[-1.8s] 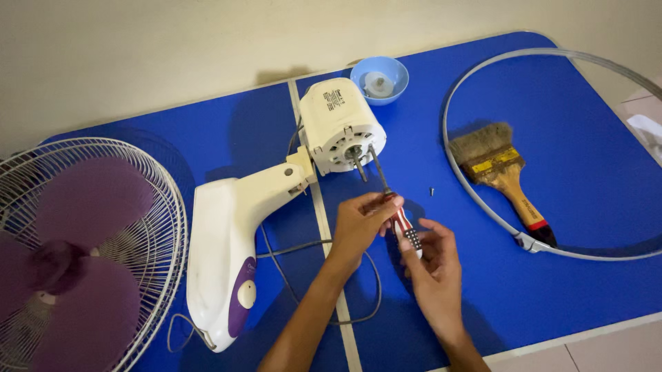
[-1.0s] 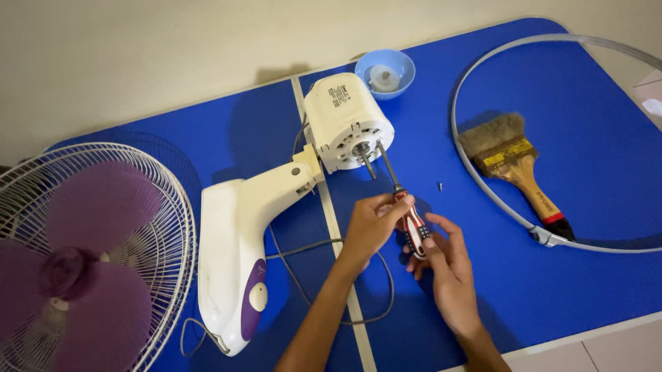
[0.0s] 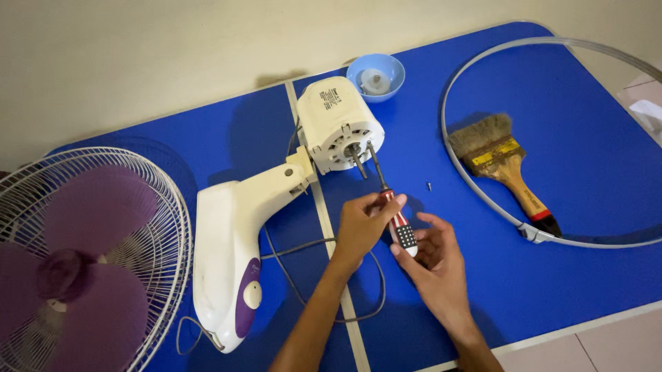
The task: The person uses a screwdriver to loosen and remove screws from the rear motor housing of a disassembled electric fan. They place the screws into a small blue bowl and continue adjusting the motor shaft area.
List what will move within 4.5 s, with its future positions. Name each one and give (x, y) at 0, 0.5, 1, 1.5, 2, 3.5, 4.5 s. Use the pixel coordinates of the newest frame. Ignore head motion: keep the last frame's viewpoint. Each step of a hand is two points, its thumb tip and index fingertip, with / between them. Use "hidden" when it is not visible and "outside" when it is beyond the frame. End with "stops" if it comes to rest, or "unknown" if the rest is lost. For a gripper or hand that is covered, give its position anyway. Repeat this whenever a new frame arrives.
screwdriver with stars-and-stripes handle: (393, 205) (396, 204) (390, 203) (397, 204) (401, 207) (298, 178) (299, 180)
left hand: (401, 197)/(399, 205) (403, 201)/(400, 207) (398, 199)/(396, 202) (395, 197)/(400, 193) (401, 209)/(403, 199) (309, 177)/(307, 171) (310, 177)/(308, 171)
right hand: (396, 248)/(418, 214) (399, 248)/(422, 214) (396, 249)/(421, 211) (403, 245)/(423, 212) (408, 236)/(412, 215) (367, 143)/(376, 141) (367, 143)/(374, 140)

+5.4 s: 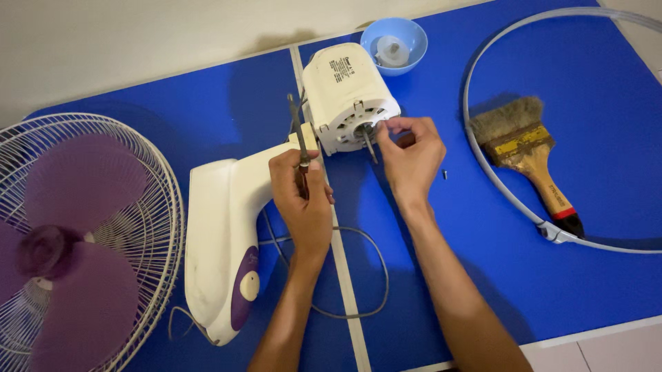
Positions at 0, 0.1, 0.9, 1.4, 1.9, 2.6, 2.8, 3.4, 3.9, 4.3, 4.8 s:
screwdriver with stars-and-stripes handle: (304, 165) (304, 164) (327, 172) (330, 173) (325, 172) (331, 177) (336, 176) (394, 218) (395, 213) (389, 201) (388, 199)
small metal screw: (385, 123) (385, 122) (387, 126) (384, 125) (385, 128) (441, 174) stops
left hand: (314, 161)/(315, 154) (315, 161)/(314, 155) (337, 173)/(335, 163) (339, 173)/(338, 164) (334, 172)/(334, 164) (343, 176)/(342, 168) (347, 177)/(347, 170) (383, 194)/(406, 197) (388, 200)/(402, 196) (382, 203)/(397, 186) (383, 202)/(397, 188)
right hand: (381, 123)/(391, 122) (382, 125)/(390, 122) (382, 128)/(390, 124) (382, 126)/(389, 125) (381, 130)/(389, 127) (451, 180)/(452, 170) (452, 175)/(447, 160) (407, 247)/(416, 224) (405, 248)/(419, 233) (394, 232)/(413, 218) (396, 229)/(415, 215)

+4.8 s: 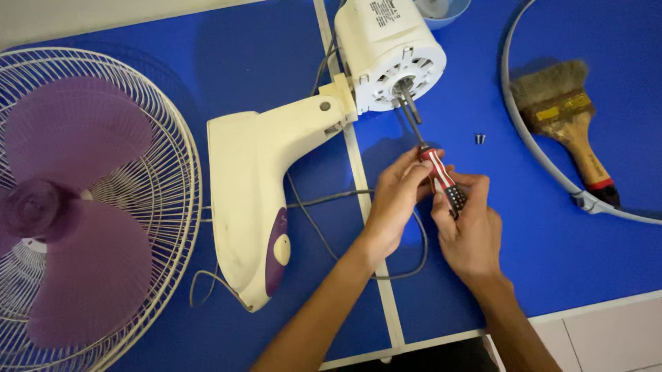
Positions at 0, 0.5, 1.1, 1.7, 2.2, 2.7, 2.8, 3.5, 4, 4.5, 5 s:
left hand: (427, 164)/(440, 151) (430, 165)/(439, 150) (428, 164)/(420, 144) (442, 141)/(421, 143) (441, 139)/(421, 147) (434, 143)/(421, 147) (432, 141)/(424, 148) (436, 140)/(423, 142) (444, 144)/(436, 152) (439, 143)/(429, 146) (449, 149)/(432, 161)
right hand: (439, 193)/(457, 179) (438, 196)/(457, 181) (432, 208)/(442, 172) (452, 197)/(453, 173) (444, 195)/(451, 168) (435, 200)/(444, 171) (433, 203)/(440, 172) (436, 197)/(456, 170) (444, 194)/(464, 167) (446, 193)/(473, 162) (442, 198)/(477, 164)

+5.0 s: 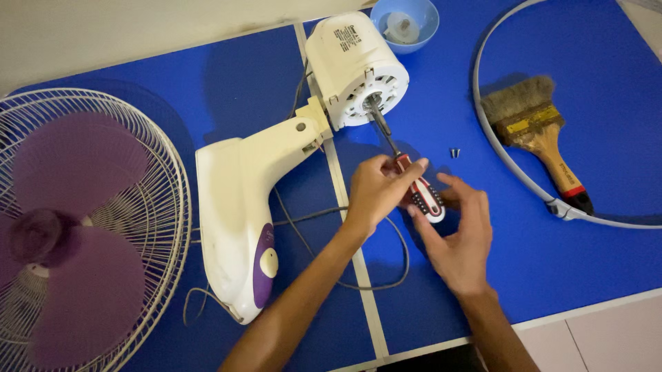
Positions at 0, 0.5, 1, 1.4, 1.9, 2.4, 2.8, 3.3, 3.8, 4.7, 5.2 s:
right hand: (418, 208)/(446, 175) (424, 205)/(452, 174) (428, 204)/(448, 176) (433, 199)/(448, 171) (426, 208)/(452, 174) (424, 209)/(447, 181) (421, 212)/(453, 182) (437, 201)/(433, 211) (429, 203)/(436, 211) (424, 214)/(450, 182) (420, 215)/(445, 182)

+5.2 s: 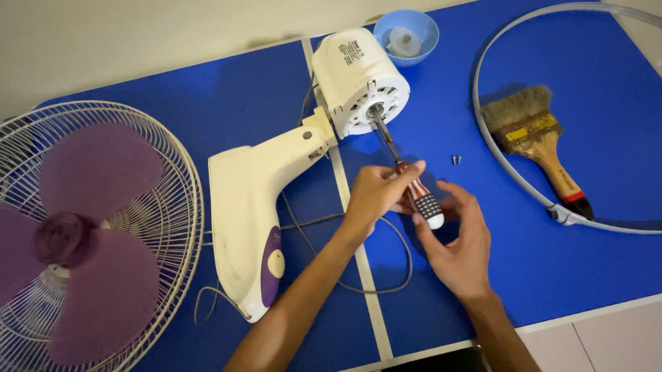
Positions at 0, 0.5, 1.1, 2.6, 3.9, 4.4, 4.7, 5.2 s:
right hand: (419, 216)/(441, 185) (427, 211)/(432, 219) (424, 212)/(441, 189) (429, 211)/(443, 189) (410, 223)/(435, 187) (412, 219)/(434, 210) (418, 214)/(444, 194) (421, 210)/(444, 183)

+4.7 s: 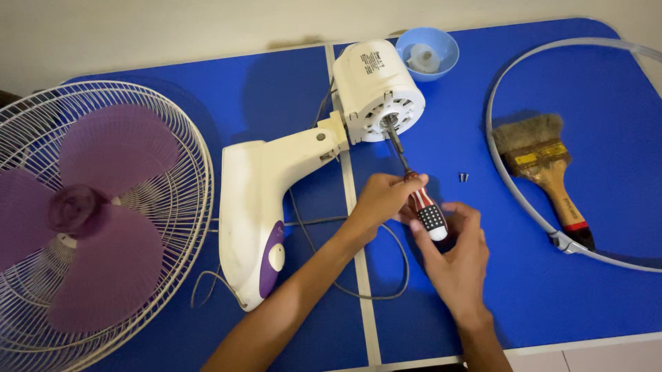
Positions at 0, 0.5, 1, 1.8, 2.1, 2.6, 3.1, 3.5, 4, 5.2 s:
right hand: (420, 225)/(448, 207) (423, 220)/(449, 195) (432, 219)/(447, 196) (427, 221)/(456, 193) (425, 224)/(456, 197) (422, 226)/(456, 195) (424, 226)/(458, 196) (423, 228)/(462, 199) (421, 233)/(457, 201) (419, 237)/(442, 193)

